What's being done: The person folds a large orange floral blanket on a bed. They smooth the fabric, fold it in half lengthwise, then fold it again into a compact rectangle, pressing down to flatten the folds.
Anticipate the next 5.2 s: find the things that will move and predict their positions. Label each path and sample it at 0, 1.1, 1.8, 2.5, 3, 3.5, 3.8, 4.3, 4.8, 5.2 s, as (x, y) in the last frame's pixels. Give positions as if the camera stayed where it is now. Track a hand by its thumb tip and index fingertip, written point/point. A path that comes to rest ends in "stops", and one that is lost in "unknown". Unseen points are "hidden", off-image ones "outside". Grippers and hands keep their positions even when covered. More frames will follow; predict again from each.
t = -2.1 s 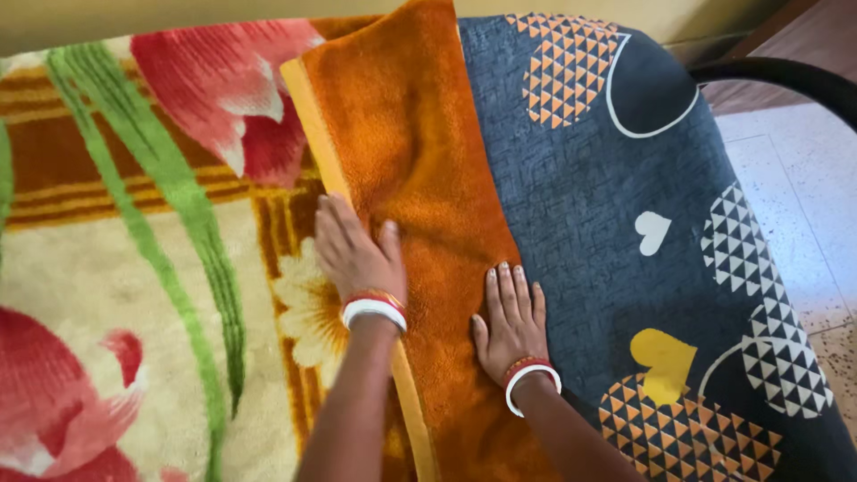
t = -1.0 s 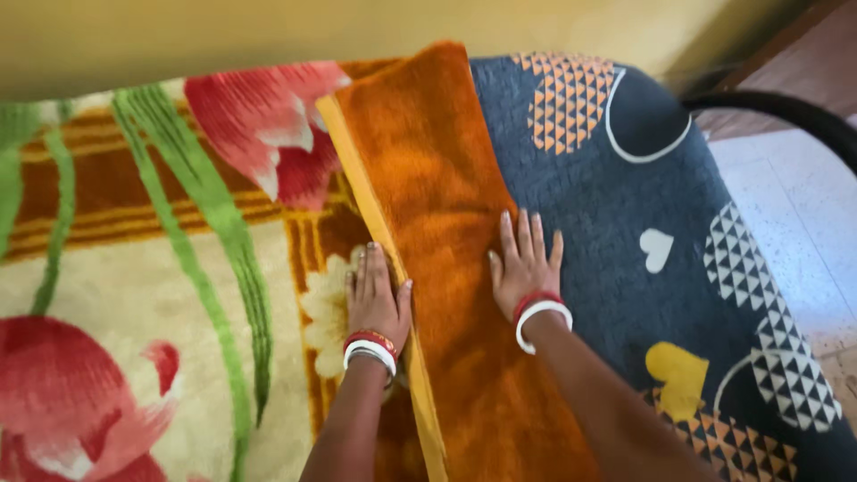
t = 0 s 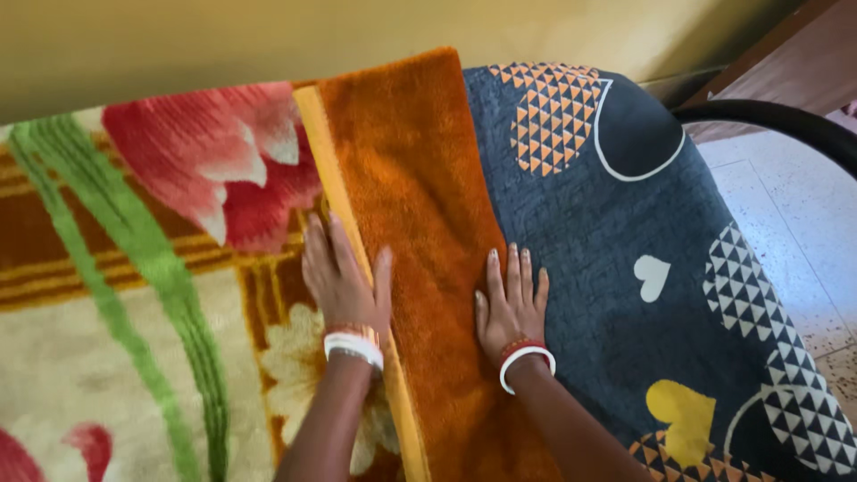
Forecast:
orange floral blanket: (254, 295) (230, 327) (298, 413) outside outside outside outside outside outside outside
left hand: (386, 253)/(327, 216) (393, 351)/(357, 305) (380, 339)/(372, 304) outside outside outside outside outside outside outside
right hand: (480, 293)/(496, 251) (364, 187)/(342, 150) (492, 370)/(473, 318) outside outside outside outside outside outside outside

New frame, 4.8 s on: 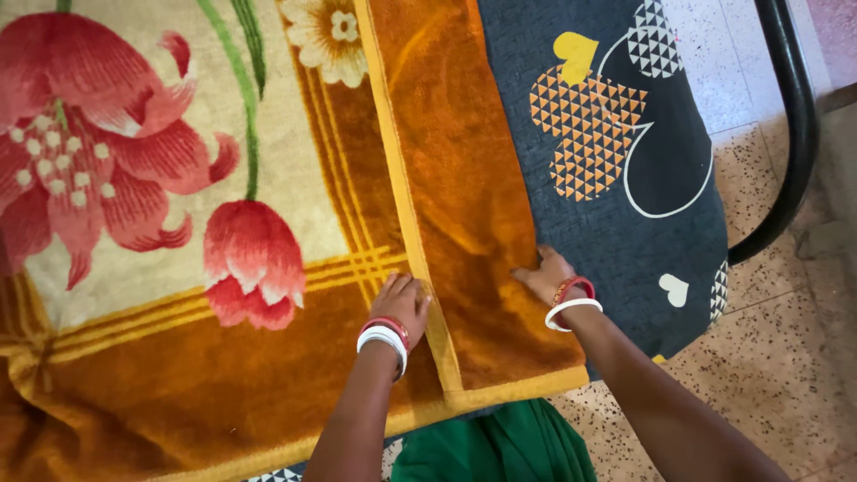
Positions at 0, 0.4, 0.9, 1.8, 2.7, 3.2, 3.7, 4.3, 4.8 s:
orange floral blanket: (241, 201) (211, 201) (144, 211) (153, 173) (161, 108) (128, 49) (127, 25) outside outside
left hand: (428, 296)/(418, 279) (402, 269)/(416, 283) (315, 288)/(306, 288) (345, 300)/(326, 268) (258, 159)/(253, 168) (235, 53)/(240, 65) (223, 15)/(205, 20) outside outside
right hand: (514, 271)/(539, 246) (421, 281)/(446, 241) (307, 358)/(308, 314) (355, 322)/(351, 283) (323, 189)/(332, 145) (311, 149)/(323, 106) (285, 56)/(296, 12) (294, 80)/(304, 33) (295, 73)/(306, 29)

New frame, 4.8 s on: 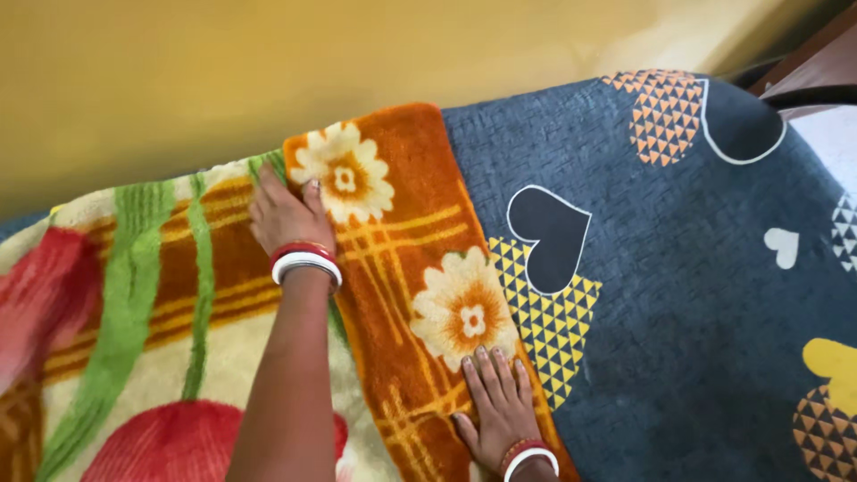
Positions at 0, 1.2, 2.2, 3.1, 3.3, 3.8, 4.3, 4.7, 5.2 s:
orange floral blanket: (241, 341) (246, 397) (303, 452) outside outside outside outside outside outside
left hand: (314, 179)/(263, 162) (401, 398)/(362, 362) (399, 392)/(359, 357) outside outside outside outside outside outside
right hand: (455, 411)/(468, 357) (335, 209)/(315, 168) outside outside outside outside outside outside outside

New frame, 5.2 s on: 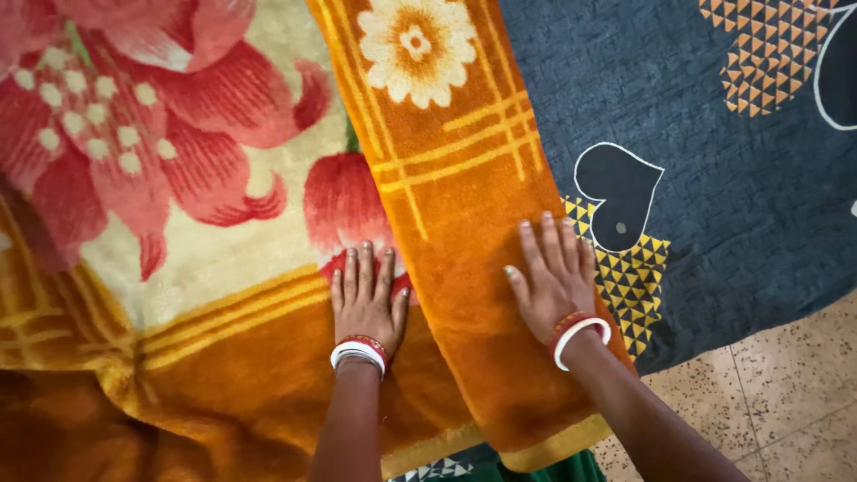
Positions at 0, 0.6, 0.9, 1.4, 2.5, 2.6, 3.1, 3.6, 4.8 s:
orange floral blanket: (261, 187) (216, 215) (210, 254) (210, 269) (185, 223) (178, 223) (182, 247) (173, 315) (205, 300)
left hand: (404, 290)/(386, 246) (308, 347)/(291, 303) (290, 354)/(263, 314) (288, 350)/(263, 310) (289, 356)/(263, 312) (289, 353)/(262, 307) (287, 346)/(249, 304) (246, 352)/(221, 310) (258, 413)/(251, 370)
right hand: (513, 268)/(527, 220) (418, 347)/(416, 295) (405, 349)/(389, 303) (404, 342)/(386, 304) (313, 395)/(287, 355) (314, 388)/(284, 348) (302, 274)/(268, 236) (299, 476)/(257, 453) (288, 427)/(271, 395)

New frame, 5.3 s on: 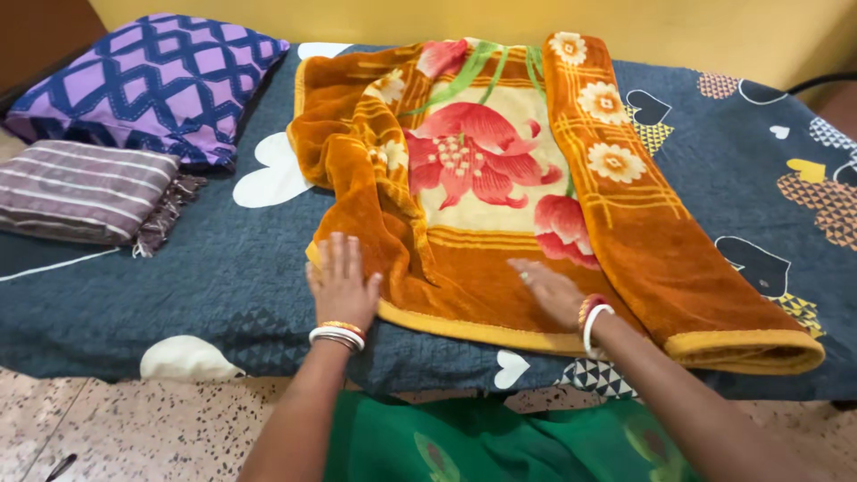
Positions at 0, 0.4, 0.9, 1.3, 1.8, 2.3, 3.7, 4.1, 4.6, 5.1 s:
orange floral blanket: (495, 194) (494, 191) (486, 189) (484, 180) (485, 175) (493, 172) (434, 198) (436, 198) (444, 206) (432, 209)
left hand: (377, 278)/(350, 239) (342, 279)/(310, 264) (332, 230)/(333, 224) (446, 205)/(431, 180) (460, 207)/(454, 185) (388, 234)/(379, 182) (280, 183)/(271, 171) (208, 269)/(179, 267) (200, 261)/(180, 275) (215, 275)/(188, 281)
right hand: (529, 279)/(514, 262) (524, 311)/(512, 296) (427, 332)/(434, 280) (439, 254)/(460, 228) (462, 220)/(477, 206) (495, 222)/(498, 220) (476, 179)/(480, 172) (571, 118)/(598, 100) (488, 241)/(492, 238) (389, 285)/(390, 271)

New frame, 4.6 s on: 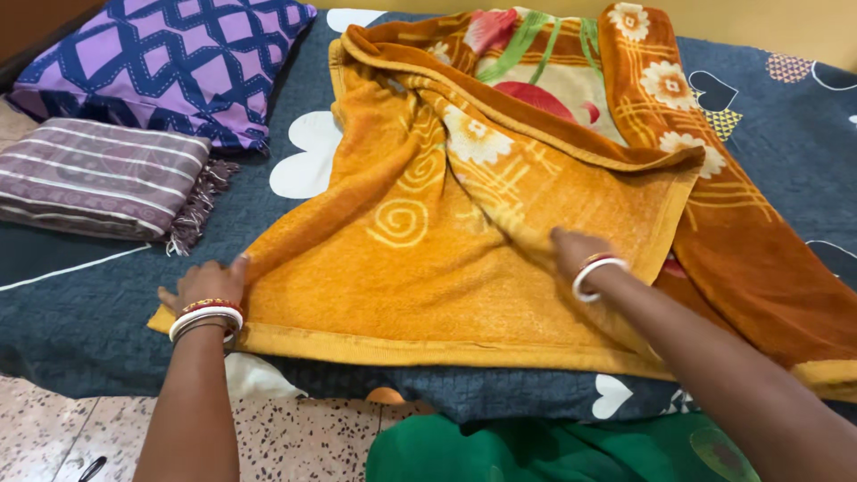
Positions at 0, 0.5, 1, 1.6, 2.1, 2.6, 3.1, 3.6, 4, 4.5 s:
orange floral blanket: (516, 201) (508, 206) (502, 207) (496, 206) (502, 209) (490, 198) (473, 196) (471, 191) (475, 176) (481, 170)
left hand: (241, 258)/(218, 273) (258, 273)/(227, 278) (232, 242)/(200, 235) (170, 247)/(163, 243) (471, 250)/(460, 231) (334, 260)/(312, 236) (322, 254)/(298, 233) (325, 251)/(301, 229) (371, 212)/(365, 196) (357, 145)/(345, 127)
right hand: (563, 241)/(564, 237) (463, 294)/(461, 276) (414, 367)/(388, 322) (388, 361)/(375, 340) (481, 268)/(482, 246) (457, 281)/(457, 250) (355, 333)/(329, 306) (383, 231)/(386, 204) (342, 295)/(328, 280) (417, 189)/(418, 163)

